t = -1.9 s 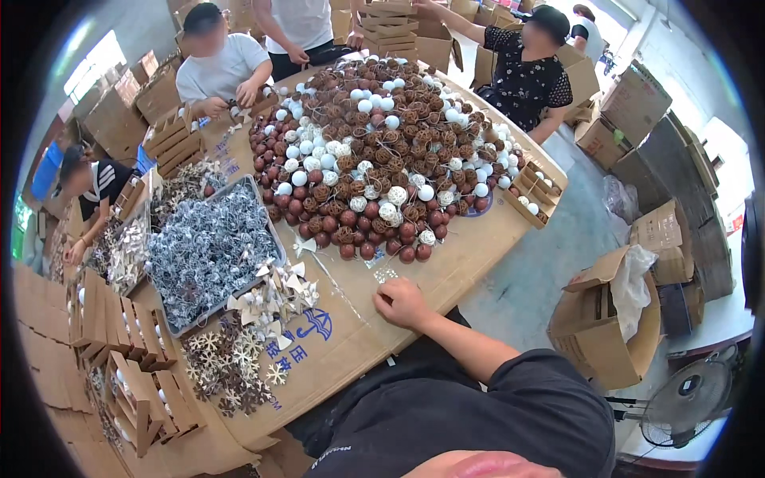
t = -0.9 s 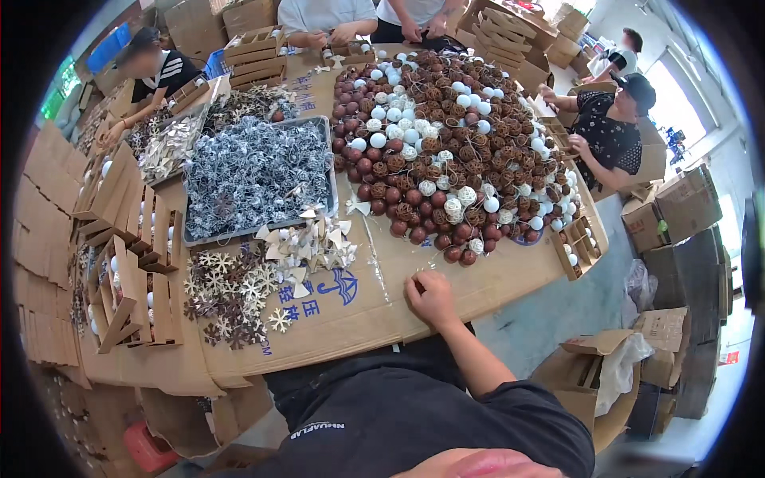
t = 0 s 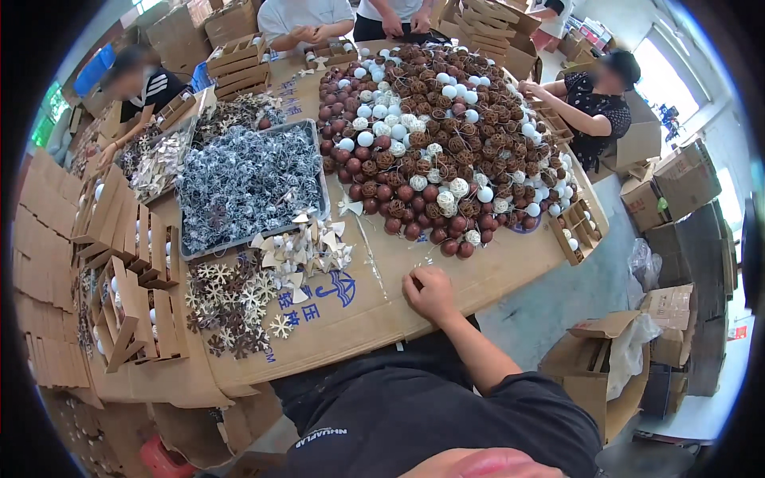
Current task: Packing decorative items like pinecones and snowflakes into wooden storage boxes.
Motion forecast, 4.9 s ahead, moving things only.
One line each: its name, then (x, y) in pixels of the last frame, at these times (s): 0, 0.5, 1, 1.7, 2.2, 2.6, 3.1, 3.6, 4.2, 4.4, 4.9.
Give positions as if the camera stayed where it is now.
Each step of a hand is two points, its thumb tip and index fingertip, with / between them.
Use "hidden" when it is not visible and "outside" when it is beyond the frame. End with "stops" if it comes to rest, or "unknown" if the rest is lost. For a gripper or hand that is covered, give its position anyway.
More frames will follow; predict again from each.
divided cardboard box with ball ornaments: (577, 231) (577, 231) (577, 231) (577, 231) (577, 231) (577, 231) (577, 231) (577, 231) (580, 233) (589, 238) (452, 289)
left hand: (302, 406)/(299, 401) (293, 405)/(289, 399) (319, 363)/(307, 369) (328, 341)/(317, 353) (328, 343)/(317, 354) (327, 344)/(316, 354) (326, 341)/(316, 353) (326, 342)/(316, 354) (326, 343)/(315, 355) (327, 342)/(317, 353) (333, 343)/(324, 352)
right hand: (407, 277)/(414, 281) (407, 278)/(414, 281) (413, 275)/(419, 279) (564, 231)/(571, 230) (555, 242)/(578, 237) (552, 244)/(578, 238) (553, 244)/(581, 239) (583, 243)/(590, 259) (585, 253)/(575, 254) (593, 263)/(583, 264) (520, 278)/(505, 266)

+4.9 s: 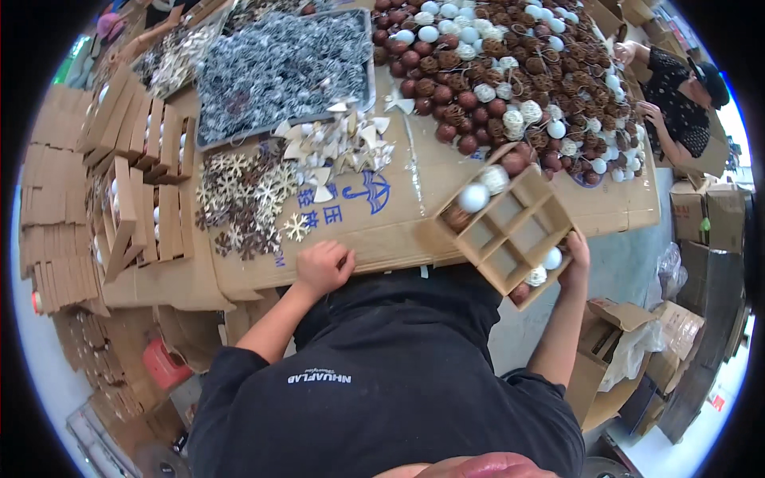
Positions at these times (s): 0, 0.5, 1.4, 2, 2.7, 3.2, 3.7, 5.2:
divided cardboard box with ball ornaments: (508, 225) (408, 225) (408, 225) (404, 224) (393, 238) (394, 235) (400, 229) (391, 222)
left hand: (351, 253)/(339, 262) (348, 250)/(340, 256) (412, 223)/(406, 190) (403, 234)/(408, 215) (373, 233)/(378, 229) (370, 207)/(370, 203) (397, 193)/(400, 188) (391, 254)/(375, 216)
right hand: (570, 234)/(556, 214) (463, 194)/(469, 187) (462, 200)/(467, 188) (464, 200)/(465, 195) (438, 253)/(448, 242) (404, 283)/(408, 269) (417, 272)/(413, 267) (382, 207)/(370, 212)

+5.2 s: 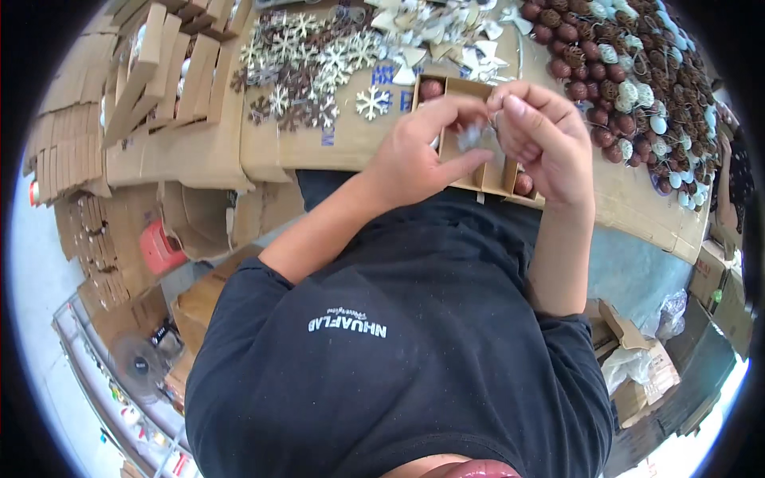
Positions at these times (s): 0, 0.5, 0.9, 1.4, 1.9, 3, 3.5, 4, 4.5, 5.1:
white wooden angel ornament: (475, 133) (497, 126) (514, 154) (513, 146) (513, 147) (511, 145) (506, 145) (499, 137) (503, 154) (489, 171)
left hand: (488, 161)/(483, 111) (481, 115)/(479, 116) (487, 139)/(490, 145) (485, 129)/(483, 134) (489, 129)/(481, 127) (496, 132)/(489, 127) (492, 132)/(484, 126) (484, 123)/(479, 122) (489, 190)/(500, 125) (482, 186)/(490, 129)
right hand: (516, 99)/(494, 99) (491, 169)/(498, 159) (522, 182)/(525, 169) (519, 176)/(519, 166) (507, 184)/(514, 183) (498, 173)/(511, 172) (497, 172)/(516, 142) (495, 163)/(504, 161) (514, 140)/(516, 138) (498, 155)/(502, 153)

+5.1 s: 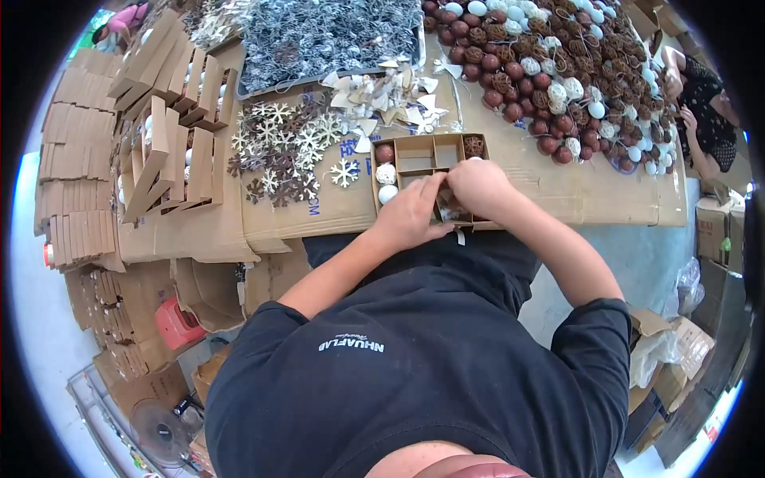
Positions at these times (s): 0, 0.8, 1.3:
left hand: (450, 226)/(444, 176) (443, 217)/(443, 206) (442, 184)/(433, 149)
right hand: (459, 196)/(464, 193) (412, 118)/(421, 118) (427, 148)/(423, 154)

